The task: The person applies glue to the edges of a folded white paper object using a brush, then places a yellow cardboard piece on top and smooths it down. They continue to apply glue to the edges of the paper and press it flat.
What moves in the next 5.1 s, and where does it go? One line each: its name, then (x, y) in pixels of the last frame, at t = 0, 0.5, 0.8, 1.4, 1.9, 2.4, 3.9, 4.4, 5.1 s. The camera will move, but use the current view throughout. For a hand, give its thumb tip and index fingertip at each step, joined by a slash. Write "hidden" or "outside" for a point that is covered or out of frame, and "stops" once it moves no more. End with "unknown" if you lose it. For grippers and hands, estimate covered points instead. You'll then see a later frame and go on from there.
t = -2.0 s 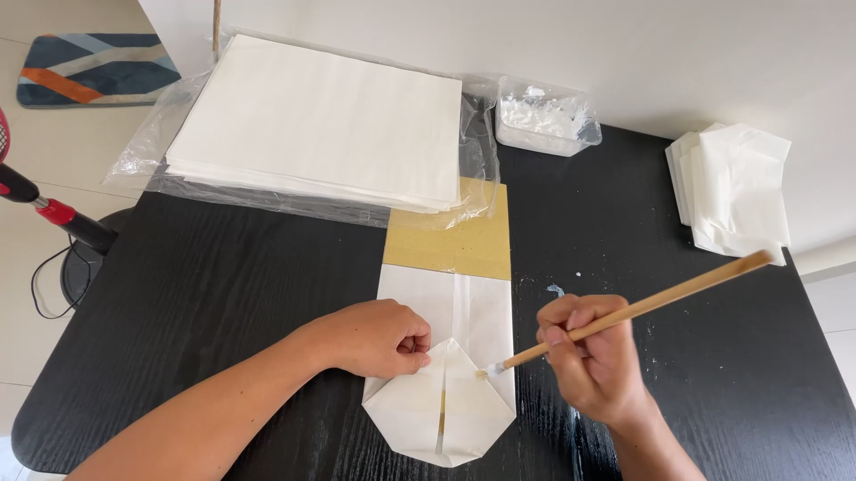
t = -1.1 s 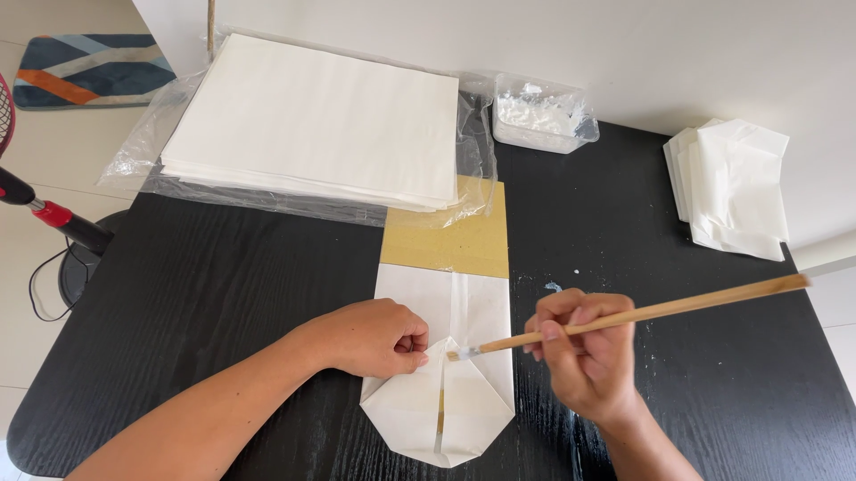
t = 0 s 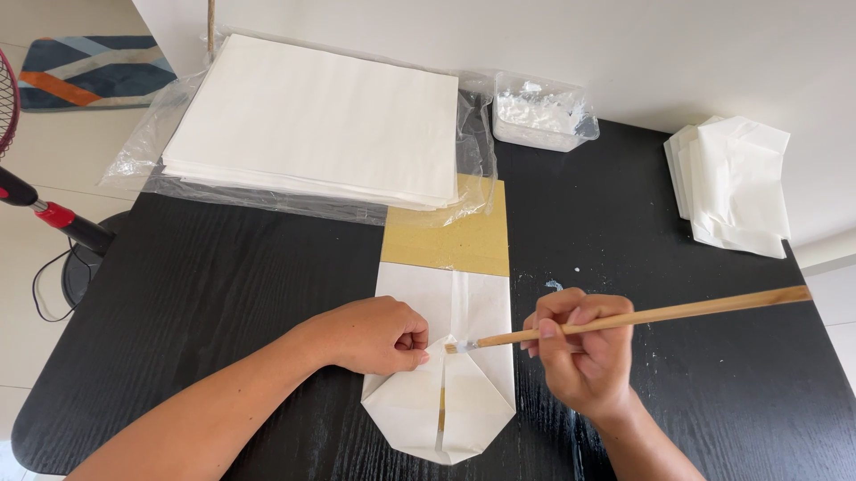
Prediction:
wooden-handled glue brush: (629, 319) (645, 329) (636, 330) (612, 338) (632, 336) (607, 330) (624, 320) (628, 314) (586, 328)
left hand: (423, 359)/(409, 364) (422, 360)/(409, 365) (423, 359)/(409, 364) (419, 368)/(398, 371) (414, 373)/(397, 370) (409, 378)/(393, 373) (399, 385)/(386, 377) stops
right hand: (548, 320)/(579, 323) (555, 320)/(589, 327) (546, 325)/(582, 330) (527, 332)/(559, 336) (544, 331)/(578, 333) (530, 330)/(560, 331) (543, 327)/(571, 341) (554, 322)/(577, 321) (518, 337)/(547, 331)

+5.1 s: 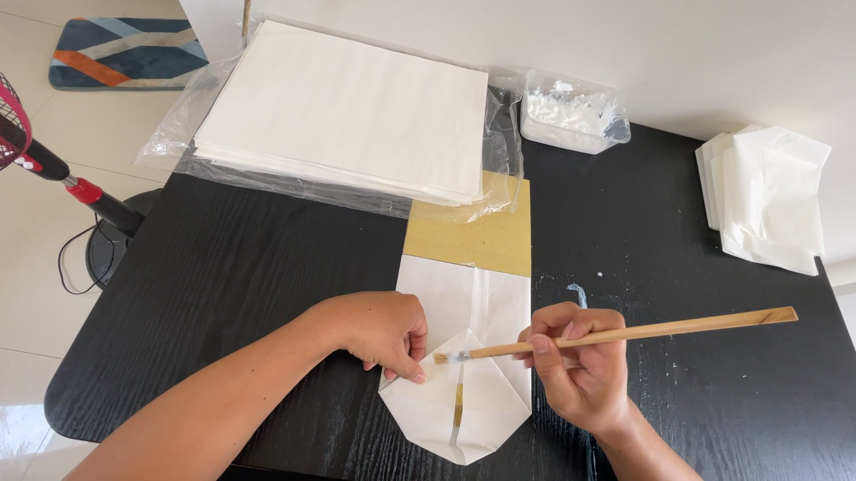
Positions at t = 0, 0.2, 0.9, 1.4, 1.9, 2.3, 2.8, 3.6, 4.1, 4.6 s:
wooden-handled glue brush: (615, 335) (631, 337) (606, 345) (651, 332) (658, 334) (666, 334) (650, 334) (661, 330) (687, 336) (666, 342)
left hand: (419, 380)/(406, 371) (419, 381)/(402, 376) (412, 384)/(397, 380) (412, 383)/(397, 379) (414, 385)/(399, 380) (413, 384)/(398, 380) (412, 384)/(398, 380) (412, 384)/(405, 373) (421, 381)/(442, 354) (421, 383)/(444, 354)
right hand: (543, 340)/(574, 336) (552, 339)/(586, 339) (531, 347)/(562, 345) (568, 336)/(599, 338) (577, 330)/(606, 336) (577, 330)/(606, 334) (567, 329)/(595, 333) (577, 322)/(610, 328) (603, 324)/(632, 331) (577, 329)/(611, 339)

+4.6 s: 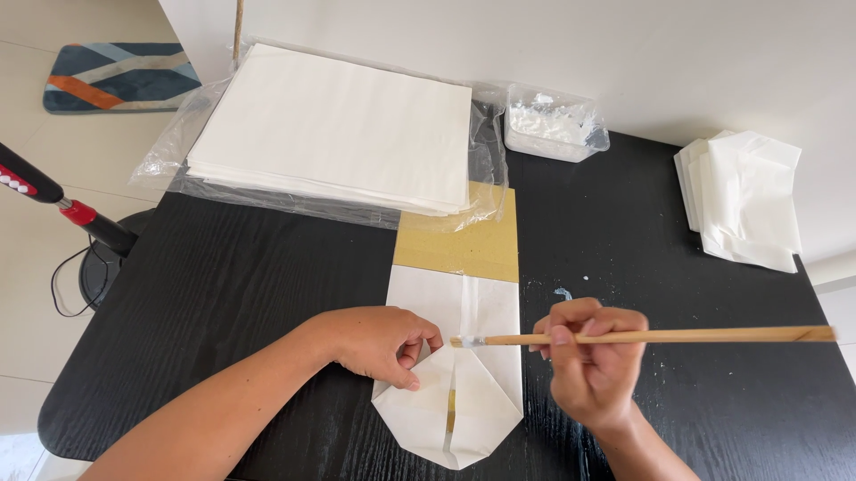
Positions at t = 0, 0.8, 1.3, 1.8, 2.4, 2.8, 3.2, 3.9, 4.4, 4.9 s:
wooden-handled glue brush: (643, 337) (586, 343) (619, 336) (648, 329) (630, 337) (630, 343) (647, 342) (656, 142) (614, 162) (614, 164)
right hand: (560, 328)/(592, 336) (517, 349)/(548, 343) (541, 338)/(566, 345) (572, 335)/(594, 335) (553, 336)/(577, 339) (548, 337)/(579, 340) (560, 335)/(593, 340) (631, 133)/(632, 127) (593, 160)/(599, 142) (500, 368)/(506, 317)

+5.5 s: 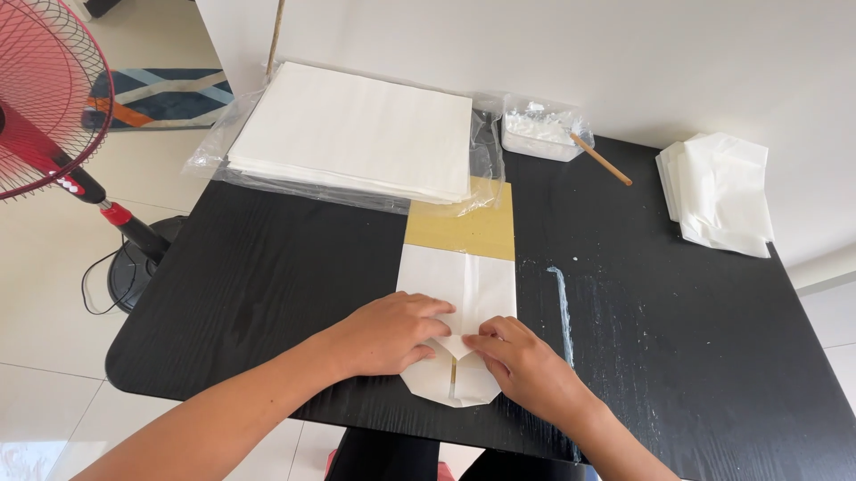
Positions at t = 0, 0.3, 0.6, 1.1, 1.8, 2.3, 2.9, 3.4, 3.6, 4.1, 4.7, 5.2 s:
wooden-handled glue brush: (597, 155) (597, 155) (597, 155) (597, 155) (597, 155) (631, 109) (619, 114) (683, 144) (684, 204) (639, 372) (579, 404) (620, 434)
left hand: (431, 356)/(445, 338) (423, 368)/(457, 355) (436, 436)/(455, 358) (442, 400)/(450, 370) (455, 383)/(448, 338) (462, 353)/(452, 351) unknown
right hand: (484, 353)/(466, 343) (486, 367)/(463, 355) (497, 383)/(458, 353) (498, 387)/(460, 353) (571, 205)/(595, 196) (624, 104)/(615, 111) (611, 110)/(600, 122) (715, 125)/(676, 145) (726, 182)/(678, 201) (592, 371)/(586, 378) (532, 403)/(529, 408) (563, 424)/(559, 430)

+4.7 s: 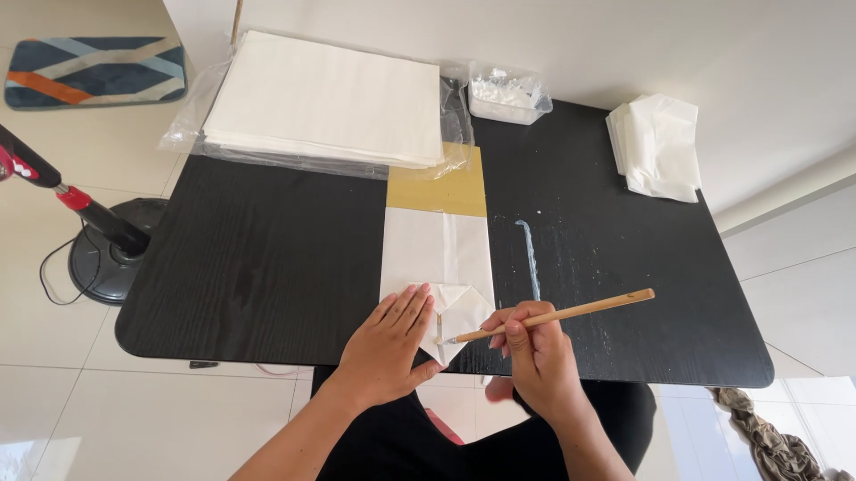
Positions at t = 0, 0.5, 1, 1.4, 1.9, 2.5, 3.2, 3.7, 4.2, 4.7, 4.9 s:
wooden-handled glue brush: (550, 317) (581, 332) (590, 343) (564, 346) (615, 364) (583, 373) (544, 316) (592, 317) (543, 317) (594, 333) (615, 336)
folded white paper bag: (437, 282) (439, 281) (438, 294) stops
left hand: (443, 364)/(433, 298) (450, 383)/(434, 299) (444, 377)/(433, 312) (452, 379)/(432, 311) (442, 372)/(434, 311) (450, 373)/(433, 312) (433, 375)/(424, 310) (435, 375)/(424, 311) (427, 377)/(421, 312) stops
right hand: (513, 321)/(510, 326) (538, 331)/(535, 337) (544, 341)/(539, 346) (524, 350)/(520, 353) (562, 363)/(556, 366) (544, 376)/(537, 379) (527, 319)/(515, 324) (570, 318)/(559, 324) (524, 312)/(523, 322) (567, 325)/(570, 336) (590, 326)/(589, 337)

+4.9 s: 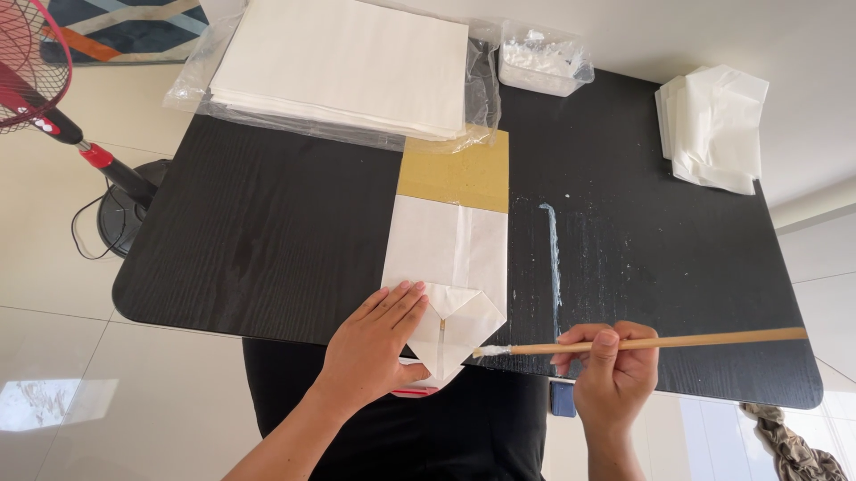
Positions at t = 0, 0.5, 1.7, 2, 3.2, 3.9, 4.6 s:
wooden-handled glue brush: (639, 343) (587, 335) (604, 362) (590, 360) (607, 382) (676, 356) (597, 69)
left hand: (427, 366)/(426, 296) (433, 366)/(425, 298) (441, 361)/(426, 296) (435, 361)/(426, 296) (445, 361)/(426, 296) (436, 360)/(426, 297) (462, 338)/(442, 293)
right hand: (611, 330)/(608, 341) (561, 325)/(560, 336) (572, 350)/(572, 360) (563, 349)/(560, 354) (586, 371)/(578, 375) (644, 341)/(629, 341) (580, 63)/(579, 57)

